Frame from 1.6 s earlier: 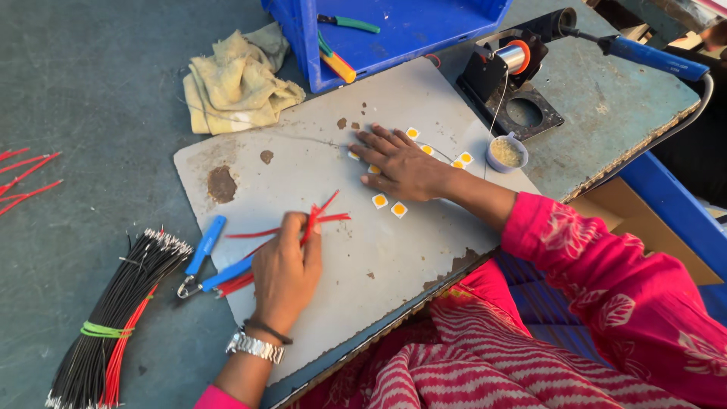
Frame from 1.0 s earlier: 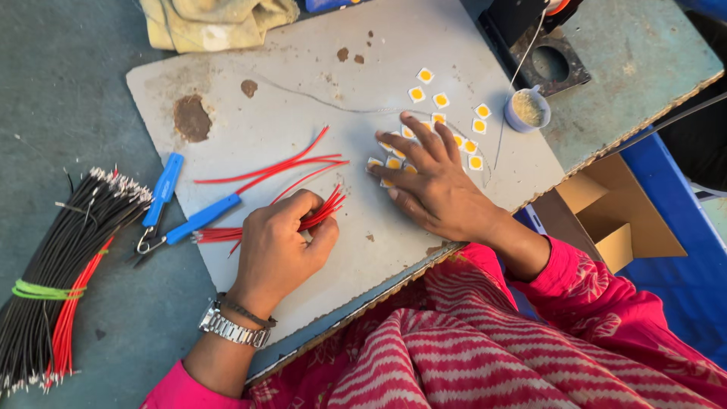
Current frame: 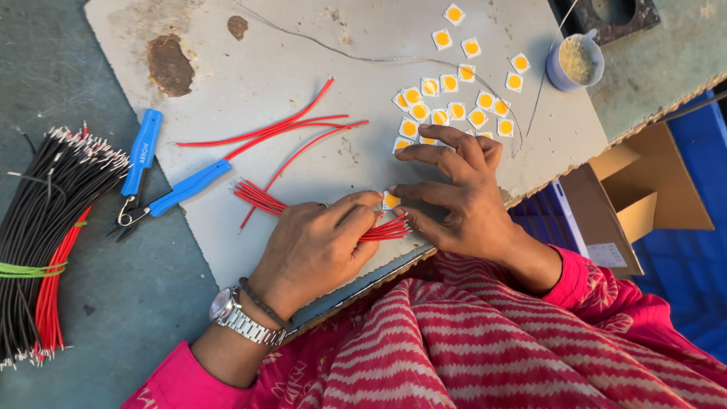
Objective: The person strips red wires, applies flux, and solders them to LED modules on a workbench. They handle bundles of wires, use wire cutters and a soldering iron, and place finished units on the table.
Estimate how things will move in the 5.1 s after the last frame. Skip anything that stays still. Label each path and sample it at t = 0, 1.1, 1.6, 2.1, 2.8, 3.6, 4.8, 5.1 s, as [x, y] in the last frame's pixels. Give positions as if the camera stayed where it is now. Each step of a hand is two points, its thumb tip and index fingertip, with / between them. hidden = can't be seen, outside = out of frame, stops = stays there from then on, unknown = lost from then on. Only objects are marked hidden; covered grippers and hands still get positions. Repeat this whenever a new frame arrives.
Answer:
small bundle of red wires: [318, 223] [326, 229] [307, 230] [333, 225] [334, 223] [339, 222] [311, 232] [308, 233]
blue soldering iron: hidden hidden hidden hidden [580, 168] [492, 198] [666, 143] [639, 150]
left hand: [373, 236]/[366, 218] [366, 241]/[362, 237] [356, 243]/[352, 232] [376, 234]/[370, 231] [377, 227]/[372, 222] [378, 229]/[375, 222] [360, 246]/[359, 226] [359, 246]/[355, 231]
right hand: [405, 217]/[396, 195] [584, 119]/[594, 106] unknown

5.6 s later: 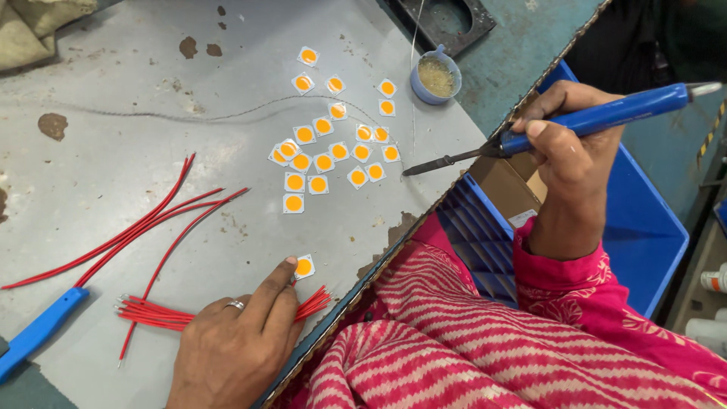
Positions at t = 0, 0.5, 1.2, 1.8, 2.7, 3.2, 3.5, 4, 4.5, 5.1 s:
small bundle of red wires: [225, 322] [225, 321] [226, 320] [227, 319] [228, 318] [247, 302] [249, 301] [248, 301] [249, 301] [193, 288]
blue soldering iron: [517, 141] [519, 142] [515, 129] [517, 198] [543, 165] [438, 197] [422, 200] [421, 211] [432, 150] [344, 182]
square yellow LED module: [303, 267] [303, 267] [303, 267] [303, 267] [303, 267] [303, 267] [303, 267] [303, 267] [303, 267] [262, 206]
left hand: [294, 313]/[281, 301] [299, 312]/[281, 301] [298, 309]/[280, 301] [295, 308]/[280, 301] [293, 307]/[282, 302] [301, 296]/[298, 283] [301, 294]/[296, 288] [300, 294]/[296, 283] [298, 293]/[294, 288] [261, 258]/[246, 248]
right hand: [544, 129]/[531, 134] [549, 132]/[538, 135] [545, 106]/[533, 115] [532, 200]/[535, 189] [575, 162]/[576, 154] [469, 181]/[454, 177] [443, 187]/[434, 184] [440, 202]/[431, 192] [465, 144]/[441, 131] [340, 217]/[340, 202]

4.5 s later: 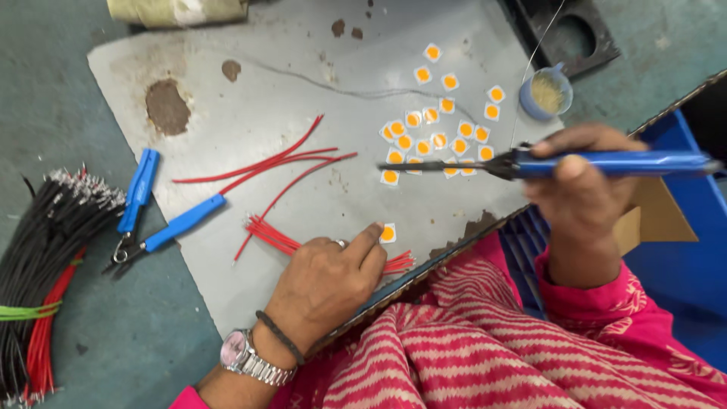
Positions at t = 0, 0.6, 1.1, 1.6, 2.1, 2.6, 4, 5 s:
small bundle of red wires: [326, 258] [296, 230] [301, 229] [306, 232] [309, 242] [308, 245] [311, 253] [322, 263]
blue soldering iron: [529, 165] [435, 177] [416, 173] [462, 198] [440, 216] [481, 214] [425, 185] [416, 212]
square yellow LED module: [387, 233] [365, 179] [379, 189] stops
square yellow LED module: hidden [408, 205] [396, 211] [392, 216] [392, 216] [392, 216] [392, 216] [398, 240]
left hand: [367, 264]/[365, 259] [353, 222]/[343, 210] [361, 227]/[357, 212] [362, 236]/[359, 229] [361, 262]/[352, 258] [361, 262]/[353, 260] [369, 267]/[363, 255] [373, 269]/[365, 266]
right hand: [567, 165]/[542, 149] [421, 208]/[428, 192] [405, 215]/[418, 192] [458, 234]/[463, 217] [446, 265]/[450, 245] [472, 253]/[489, 229] [412, 227]/[421, 206] [399, 258]/[415, 230]

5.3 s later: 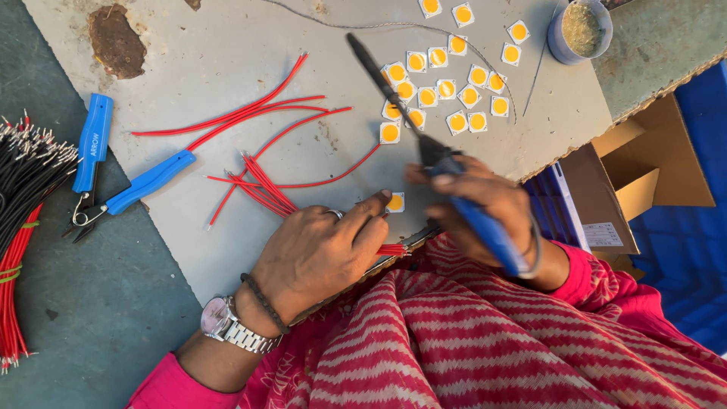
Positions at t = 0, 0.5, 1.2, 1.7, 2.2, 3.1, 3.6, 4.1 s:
small bundle of red wires: [316, 226] [320, 225] [323, 223] [324, 222] [322, 222] [273, 197] [267, 187] [305, 212]
blue soldering iron: [448, 170] [572, 198] [523, 217] [531, 205] [541, 198] [425, 82] [452, 120] [432, 139]
square yellow LED module: [390, 133] [390, 133] [390, 133] [390, 133] [390, 133] [346, 136] [351, 104] [378, 114]
square yellow LED module: [395, 202] [395, 202] [395, 202] [395, 202] [395, 202] [336, 117] [332, 110] [342, 108]
square yellow LED module: hidden [392, 108] [392, 108] [392, 108] [392, 108] [392, 108] [392, 108] [401, 178]
single red wire: [307, 185] [307, 185] [307, 185] [307, 185] [307, 185] [265, 192] [280, 177] [297, 191]
left hand: [373, 234]/[362, 231] [374, 227]/[369, 223] [375, 229]/[371, 226] [376, 227]/[371, 224] [373, 228]/[369, 227] [340, 183]/[332, 168] [343, 183]/[338, 163] [369, 230]/[362, 217]
right hand: [431, 207]/[444, 180] [604, 194]/[605, 177] [532, 216]/[539, 206] [546, 202]/[548, 192] [555, 194]/[554, 184] [432, 127]/[426, 109] [438, 172]/[449, 145] [415, 191]/[427, 162]

